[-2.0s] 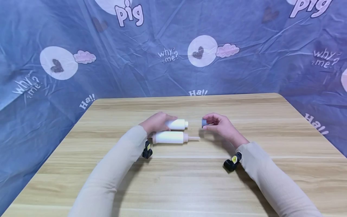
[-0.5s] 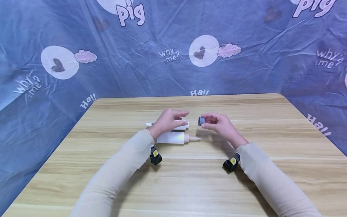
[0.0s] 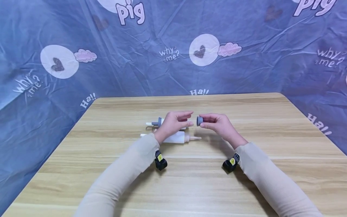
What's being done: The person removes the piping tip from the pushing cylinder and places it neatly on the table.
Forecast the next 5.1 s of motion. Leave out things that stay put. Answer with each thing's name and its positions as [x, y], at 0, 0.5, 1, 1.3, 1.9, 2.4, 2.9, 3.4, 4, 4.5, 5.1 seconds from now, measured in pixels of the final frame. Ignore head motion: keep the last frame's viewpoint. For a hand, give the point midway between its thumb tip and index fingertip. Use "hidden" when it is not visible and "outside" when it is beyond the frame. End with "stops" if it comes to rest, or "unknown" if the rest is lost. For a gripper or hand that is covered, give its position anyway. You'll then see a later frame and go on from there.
gray piping tip: hidden hidden hidden hidden [201, 120] [200, 120] [193, 121] [193, 122] [194, 121] [195, 120] [197, 120]

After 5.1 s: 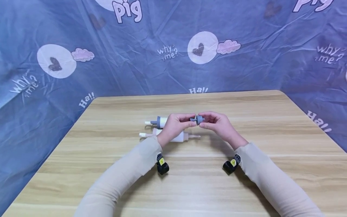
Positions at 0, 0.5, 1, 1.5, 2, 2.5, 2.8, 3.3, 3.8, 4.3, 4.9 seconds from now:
gray screw collar: [200, 119] [211, 116] [222, 116] [229, 116] [235, 118] [237, 122] stops
gray piping tip: [195, 120] [198, 116] [204, 115] [214, 118] [221, 118] [224, 122] stops
left hand: [200, 120] [200, 116] [207, 115] [217, 116] [224, 116] [226, 120] stops
right hand: [203, 120] [214, 116] [227, 115] [233, 114] [238, 117] [242, 121] stops

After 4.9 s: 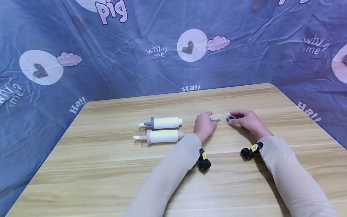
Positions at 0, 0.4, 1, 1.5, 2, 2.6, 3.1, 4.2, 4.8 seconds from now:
white piping cylinder with pink plunger: [164, 136] [164, 136] [164, 136] [165, 139] [165, 141] [164, 141] [167, 139] [177, 136] [178, 136]
pink collar with piping tip: [181, 136] [181, 136] [181, 136] [181, 136] [181, 140] [180, 139] [183, 137] [193, 131] [195, 132]
left hand: [219, 118] [219, 112] [181, 131] [174, 137] [174, 140] [174, 140] [177, 137] [189, 132] [190, 133]
right hand: [234, 117] [234, 113] [232, 110] [232, 110] [231, 111] [228, 112] [220, 113] [196, 127] [196, 130]

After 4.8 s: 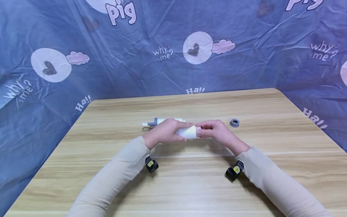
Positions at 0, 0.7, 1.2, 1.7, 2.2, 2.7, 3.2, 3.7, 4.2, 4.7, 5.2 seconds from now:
white piping cylinder with pink plunger: [185, 132] [185, 133] [184, 134] [185, 134] [185, 134] [184, 134] [185, 137] stops
right hand: [200, 131] [199, 131] [199, 132] [200, 132] [200, 132] [199, 134] [201, 139] [200, 138] [200, 135] stops

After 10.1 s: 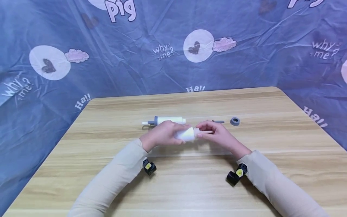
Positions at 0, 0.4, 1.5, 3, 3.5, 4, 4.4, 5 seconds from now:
white piping cylinder with pink plunger: [184, 135] [184, 135] [181, 137] [173, 135] stops
left hand: [191, 136] [191, 135] [187, 137] [179, 136] [179, 137] [180, 138] stops

